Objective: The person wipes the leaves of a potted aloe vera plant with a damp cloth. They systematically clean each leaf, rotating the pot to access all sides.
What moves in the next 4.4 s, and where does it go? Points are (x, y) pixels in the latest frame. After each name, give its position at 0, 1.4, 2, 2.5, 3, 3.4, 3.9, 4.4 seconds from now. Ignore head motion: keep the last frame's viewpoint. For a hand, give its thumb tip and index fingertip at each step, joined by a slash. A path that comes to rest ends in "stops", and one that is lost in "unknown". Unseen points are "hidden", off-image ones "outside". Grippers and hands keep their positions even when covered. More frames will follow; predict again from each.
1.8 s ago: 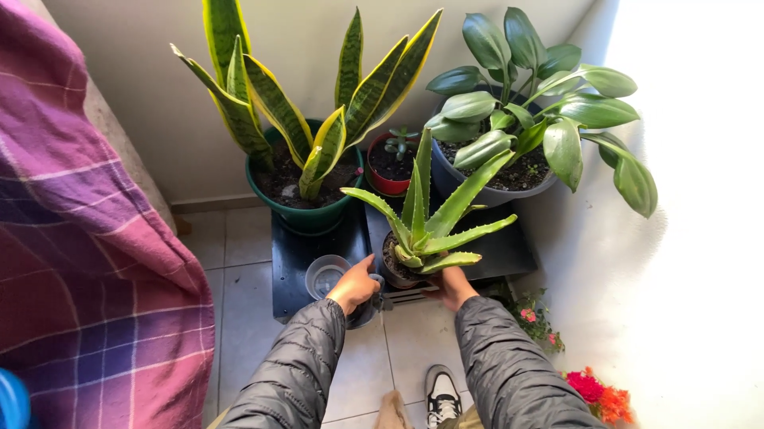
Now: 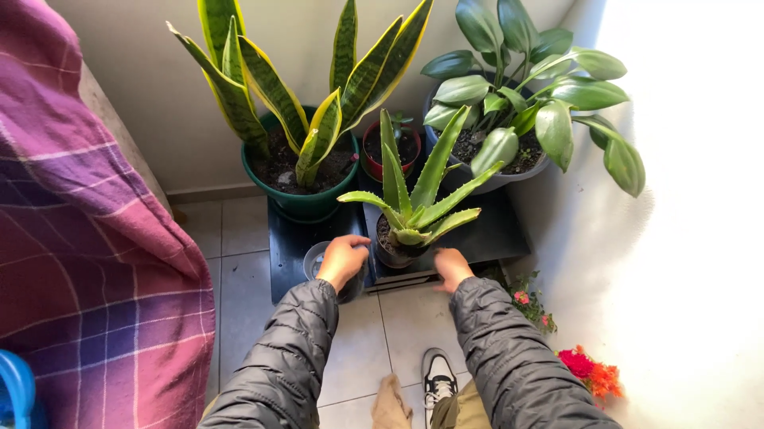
grey cloth: (355, 281) (371, 251) (361, 244) (375, 247) (367, 252) (363, 251) (381, 276) (398, 279)
left hand: (365, 256)/(372, 242) (380, 258)/(386, 240) (361, 234)/(371, 223) (385, 240)/(392, 227) (372, 237)/(383, 227) (372, 230)/(373, 226) (375, 250)/(370, 245) (396, 298)/(392, 283)
right hand: (429, 276)/(438, 256) (397, 262)/(398, 241) (396, 259)/(392, 235) (395, 260)/(395, 238) (394, 260)/(398, 235) (396, 259)/(399, 247) (398, 250)/(386, 263) (397, 264)/(397, 262)

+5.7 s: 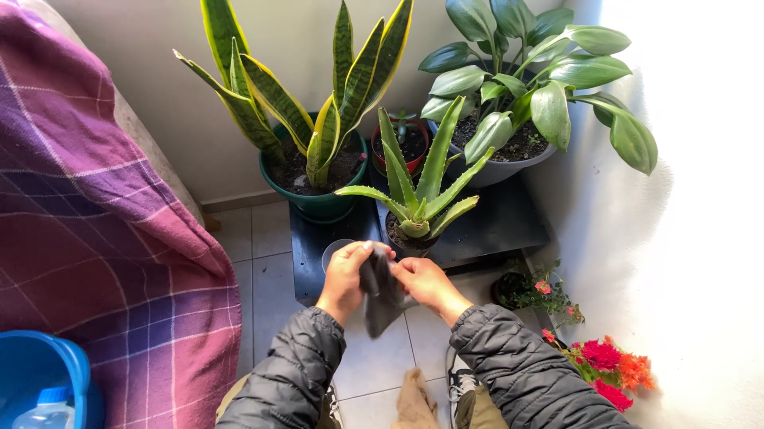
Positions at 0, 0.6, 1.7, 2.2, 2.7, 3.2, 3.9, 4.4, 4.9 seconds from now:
grey cloth: (380, 286) (372, 255) (367, 261) (371, 259) (371, 259) (368, 267) (399, 247) (391, 247) (378, 223)
left hand: (375, 246)/(387, 251) (386, 233)/(396, 220) (385, 241)/(398, 238) (386, 239)/(396, 234) (381, 234)/(393, 232) (376, 243)/(380, 231) (407, 257)/(401, 240) (397, 242)/(388, 215) (386, 233)/(384, 197)
right hand: (388, 266)/(392, 283) (405, 257)/(412, 242) (409, 250)/(410, 237) (403, 254)/(403, 246) (390, 261)/(393, 240) (401, 260)/(397, 236) (405, 260)/(408, 246) (402, 253)/(406, 249) (360, 204)/(374, 176)

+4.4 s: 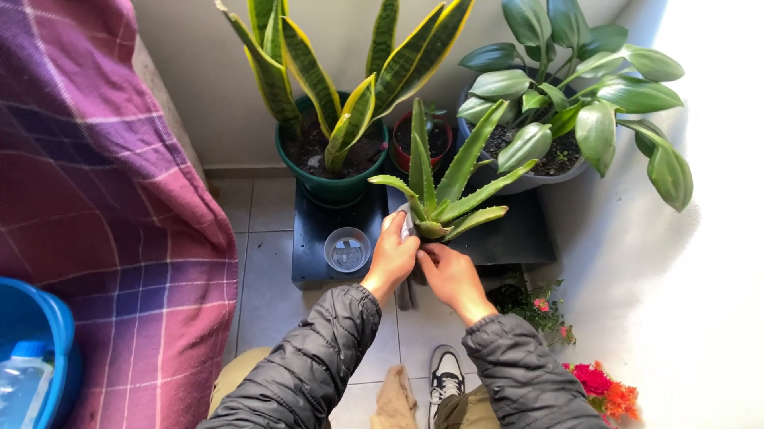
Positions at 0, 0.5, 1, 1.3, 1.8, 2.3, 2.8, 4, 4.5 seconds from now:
grey cloth: (406, 244) (399, 219) (403, 209) (399, 198) (402, 186) (408, 190) (407, 194) (402, 203) (396, 223)
left hand: (414, 241)/(407, 211) (408, 230)/(409, 192) (415, 223)/(414, 202) (418, 218)/(413, 183) (422, 217)/(414, 169) (422, 221)/(418, 176) (421, 221)/(414, 175) (405, 206)/(411, 196) (391, 215)/(408, 206)
right hand: (419, 252)/(421, 249) (386, 197)/(403, 169) (394, 155)/(416, 164) (392, 156)/(414, 167) (424, 138)/(413, 176) (418, 134)/(408, 169) (412, 135)/(405, 171) (406, 130)/(402, 167) (405, 134)/(400, 168)

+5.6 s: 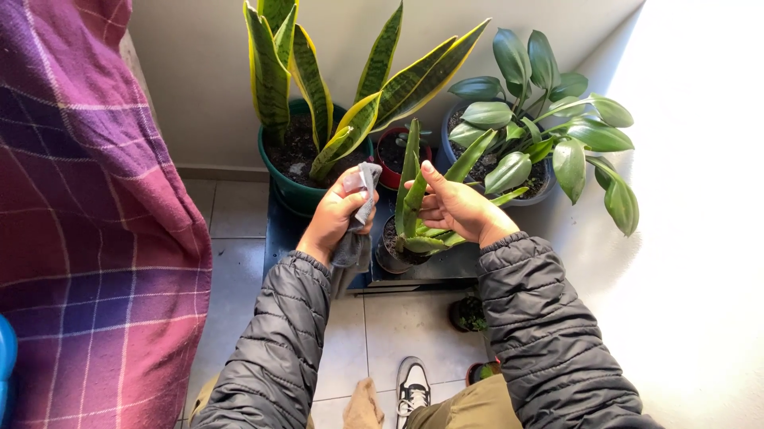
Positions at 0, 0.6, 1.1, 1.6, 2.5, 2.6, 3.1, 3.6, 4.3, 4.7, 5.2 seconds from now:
grey cloth: (357, 226) (345, 219) (347, 234) (354, 241) (373, 242) (381, 243) (384, 241) (379, 249) (382, 240) (383, 211) (404, 146)
left hand: (369, 194)/(371, 165) (348, 187)/(353, 169) (345, 189)/(349, 194) (347, 205)/(348, 201) (385, 218)/(401, 215) (392, 218)/(408, 215) (396, 215)/(411, 220) (392, 222)/(405, 232) (387, 213)/(402, 214) (387, 204)/(393, 188) (395, 156)/(408, 136)
right hand: (423, 159)/(408, 185) (447, 237)/(439, 266) (372, 241)/(364, 245) (376, 227)/(369, 227) (395, 205)/(406, 181) (390, 191)/(398, 190) (410, 167)/(404, 185) (412, 166)/(404, 186) (401, 197)/(406, 191) (468, 217)/(450, 205) (539, 228)/(525, 237)

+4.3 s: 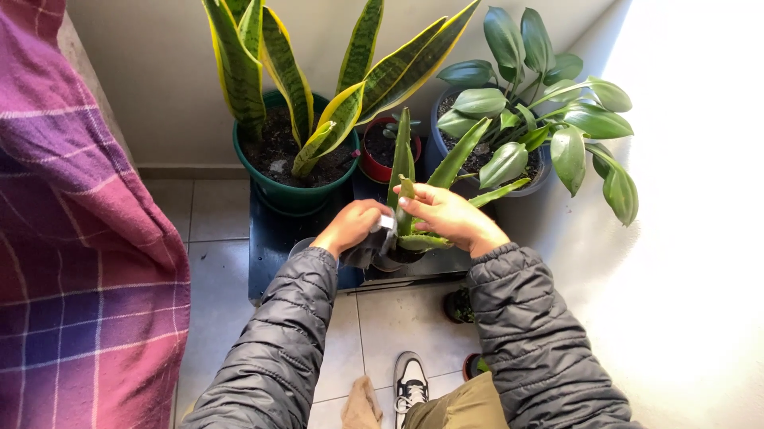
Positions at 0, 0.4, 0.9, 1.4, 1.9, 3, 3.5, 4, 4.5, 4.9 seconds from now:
grey cloth: (374, 242) (373, 211) (393, 141) (396, 167) hidden (401, 125) (392, 171) (409, 129) (422, 144) (438, 138)
left hand: (378, 213)/(394, 213) (377, 204)/(383, 186) (384, 152)/(397, 129) (382, 187)/(390, 182) (393, 218)/(394, 211) (387, 151)/(403, 115) (394, 169)/(409, 142) (410, 127)/(419, 87) (419, 141)/(442, 118) (438, 136)/(460, 115)
right hand: (394, 200)/(397, 191) (467, 219)/(447, 206) (541, 226)/(526, 235) (477, 206)/(479, 186) (477, 206)/(478, 188) (477, 207)/(476, 190) (477, 210)/(478, 192) (475, 209)/(475, 192) (475, 208)/(475, 192) (470, 212)/(477, 191)

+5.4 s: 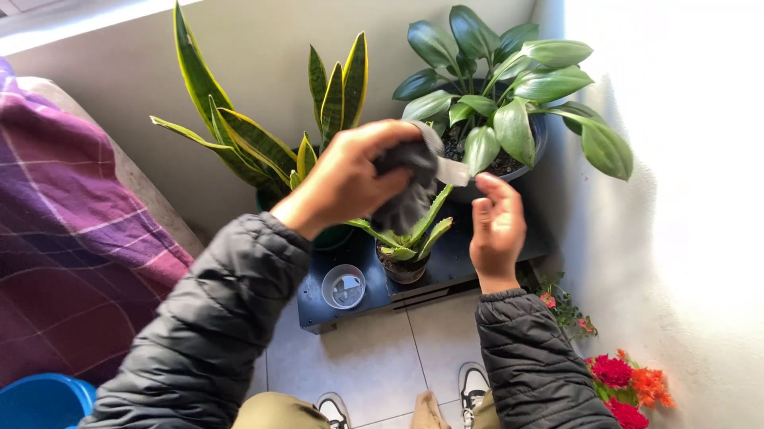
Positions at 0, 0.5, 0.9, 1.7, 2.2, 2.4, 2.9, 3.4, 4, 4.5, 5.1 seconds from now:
grey cloth: (409, 176) (479, 227) (515, 253) (358, 297) (368, 279) (365, 280) (369, 288) (367, 290) (378, 305) (380, 304) (388, 308)
left hand: (407, 173)/(426, 136) (487, 224)/(510, 196) (442, 264)/(464, 243) (357, 287)/(373, 265) (365, 277)/(374, 245) (364, 276)/(374, 248) (369, 278)/(375, 252) (367, 284)/(371, 247) (380, 295)/(376, 258) (379, 294)/(375, 253) (387, 297)/(379, 257)
right hand: (481, 198)/(487, 180) (496, 218)/(496, 212) (566, 210)/(543, 210) (389, 287)/(393, 281) (401, 267)/(424, 257) (405, 269)/(423, 257) (419, 275)/(427, 262) (424, 257)/(429, 256) (432, 246)/(423, 253) (428, 243)/(425, 244) (426, 247)/(424, 246)

